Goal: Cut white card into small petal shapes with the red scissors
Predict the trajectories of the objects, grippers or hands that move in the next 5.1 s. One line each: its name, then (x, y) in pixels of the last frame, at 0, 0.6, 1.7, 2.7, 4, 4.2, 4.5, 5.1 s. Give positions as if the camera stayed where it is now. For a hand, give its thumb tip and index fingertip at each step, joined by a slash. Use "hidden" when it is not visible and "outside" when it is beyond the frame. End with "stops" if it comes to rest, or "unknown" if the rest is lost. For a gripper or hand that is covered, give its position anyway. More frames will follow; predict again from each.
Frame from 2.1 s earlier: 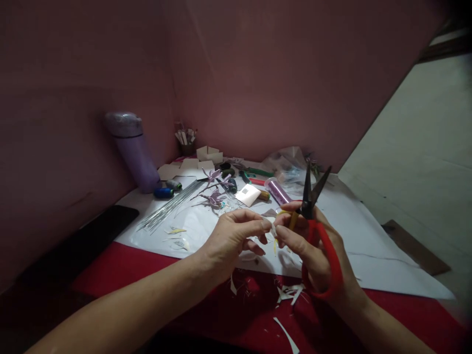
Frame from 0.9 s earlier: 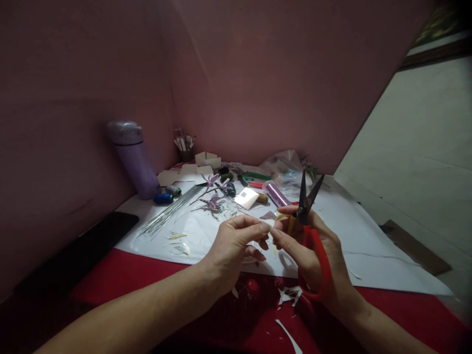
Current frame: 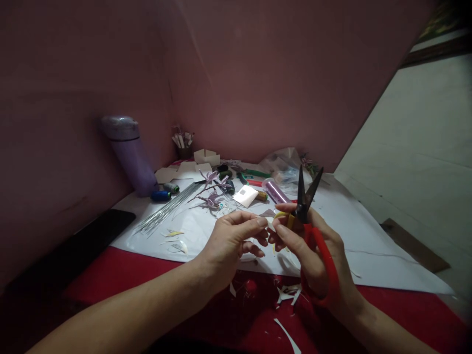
red and yellow handled scissors: (303, 226) (304, 226) (308, 226) (304, 237) (303, 225) stops
right hand: (277, 224)/(279, 210) (276, 227)/(281, 212) (278, 226)/(285, 212) (275, 237)/(279, 216) (275, 228)/(279, 212) stops

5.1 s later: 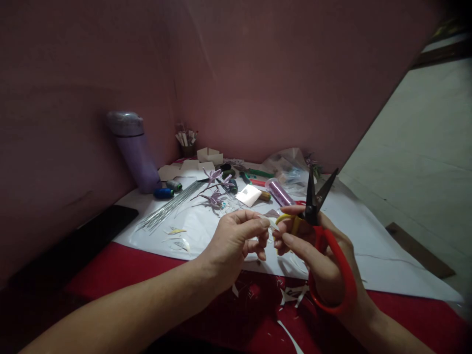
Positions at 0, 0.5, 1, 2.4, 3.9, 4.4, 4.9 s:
red and yellow handled scissors: (313, 226) (309, 228) (315, 227) (283, 240) (281, 242) stops
small white card piece: (272, 223) (274, 227) (279, 228) (263, 211) (260, 210) stops
left hand: (273, 224)/(267, 226) (277, 226)/(271, 232) (283, 230)/(280, 236) (262, 206)/(264, 212) (262, 207)/(262, 212) (259, 206)/(257, 211) (258, 205)/(257, 210)
right hand: (284, 230)/(287, 213) (281, 230)/(285, 215) (286, 228)/(290, 214) (275, 235)/(263, 241) (272, 238)/(263, 247) (293, 233)/(264, 251) (290, 235)/(264, 250)

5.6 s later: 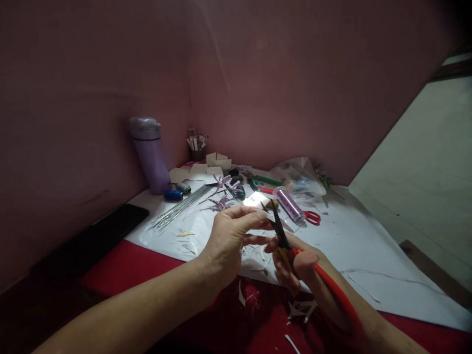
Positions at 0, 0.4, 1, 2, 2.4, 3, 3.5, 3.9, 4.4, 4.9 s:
red and yellow handled scissors: (289, 254) (289, 253) (290, 253) (289, 252) (289, 252) (290, 253) (291, 254) (292, 251) (297, 247) (311, 236)
left hand: (270, 213)/(267, 218) (269, 213)/(267, 217) (268, 212)/(266, 217) (269, 212)/(267, 215) (268, 213)/(266, 216) (269, 212)/(268, 215) (271, 213)/(265, 216) (272, 212)/(268, 215) (280, 218)/(280, 226) (280, 220)/(281, 226)
right hand: (307, 251)/(275, 264) (305, 252)/(274, 261) (303, 249)/(273, 259) (294, 249)/(274, 257) (293, 252)/(275, 258) (295, 254)/(275, 261) (293, 256)/(281, 266) (292, 248)/(277, 252) (311, 254)/(280, 254) (304, 240)/(288, 227)

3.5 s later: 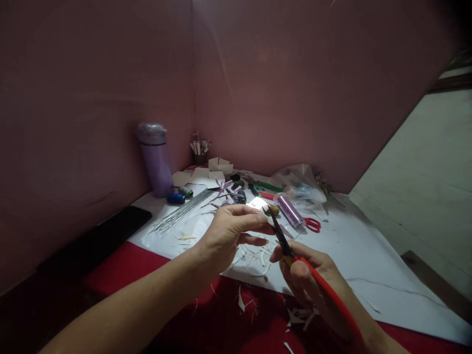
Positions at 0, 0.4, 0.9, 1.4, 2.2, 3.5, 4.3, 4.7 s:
red and yellow handled scissors: (291, 259) (292, 256) (296, 252) (310, 242) (318, 239) (323, 245) (294, 249) (293, 250)
small white card piece: (270, 220) (271, 221) (275, 224) (278, 226) (285, 234) (283, 234) (269, 216) (269, 217)
left hand: (272, 218)/(266, 221) (273, 217)/(269, 220) (280, 223)/(280, 231) (281, 225)/(281, 231) (290, 238)/(286, 243) (287, 233)/(283, 242) (272, 213)/(266, 221) (273, 214)/(267, 222)
right hand: (292, 261)/(281, 271) (291, 253)/(277, 257) (310, 259)/(280, 259) (303, 245)/(288, 232) (290, 240)/(293, 226) (290, 243)/(299, 229) (292, 255)/(273, 246) (289, 256)/(271, 248)

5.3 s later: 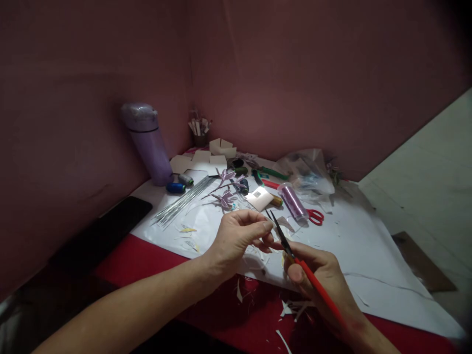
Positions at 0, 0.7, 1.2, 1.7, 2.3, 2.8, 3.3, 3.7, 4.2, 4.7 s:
red and yellow handled scissors: (294, 259) (293, 258) (293, 257) (293, 256) (296, 251) (302, 252) stops
small white card piece: (272, 224) (271, 223) (269, 222) (269, 222) (269, 218) (272, 222) (273, 227) (280, 237) (284, 242) (284, 243)
left hand: (276, 223)/(270, 229) (275, 222)/(269, 228) (274, 223)/(267, 229) (273, 224)/(266, 229) (272, 219)/(264, 222) (275, 221)/(266, 225) (274, 226)/(268, 226) (283, 238)/(273, 237) (288, 239)/(283, 241) (288, 239)/(278, 244)
right hand: (283, 266)/(271, 251) (281, 263)/(271, 250) (279, 266)/(270, 246) (279, 266)/(269, 249) (288, 253)/(278, 249) (286, 254)/(281, 241) (287, 250)/(282, 238) (285, 247)/(284, 242) (287, 244)/(286, 251) (284, 245)/(284, 249)

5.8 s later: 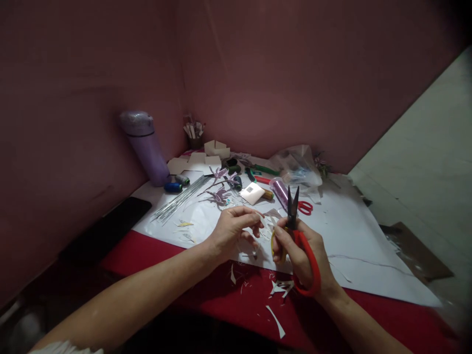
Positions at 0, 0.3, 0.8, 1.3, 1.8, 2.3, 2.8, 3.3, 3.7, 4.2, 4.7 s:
red and yellow handled scissors: (293, 233) (292, 232) (292, 231) (292, 230) (287, 232) (286, 232) (285, 233) (293, 228) (284, 233) (284, 231) (273, 237)
small white card piece: (262, 218) (262, 220) (264, 222) (269, 224) (267, 223) (265, 223) (266, 224) (250, 204) (267, 226) (236, 192) (253, 211)
left hand: (264, 217)/(263, 219) (265, 219)/(259, 221) (267, 219)/(264, 220) (271, 227)/(267, 227) (269, 222)/(269, 223) (268, 221)/(267, 223) (273, 225)/(270, 227) (252, 210)/(254, 206) (276, 228)/(268, 234) (239, 190)/(235, 194) (255, 208)/(249, 214)
right hand: (274, 226)/(278, 228) (273, 225)/(278, 227) (273, 225)/(278, 226) (273, 223)/(277, 227) (269, 227)/(272, 233) (268, 228)/(271, 231) (267, 230)/(271, 235) (274, 223)/(279, 225) (266, 231)/(271, 236) (273, 228)/(268, 228) (273, 236)/(263, 241)

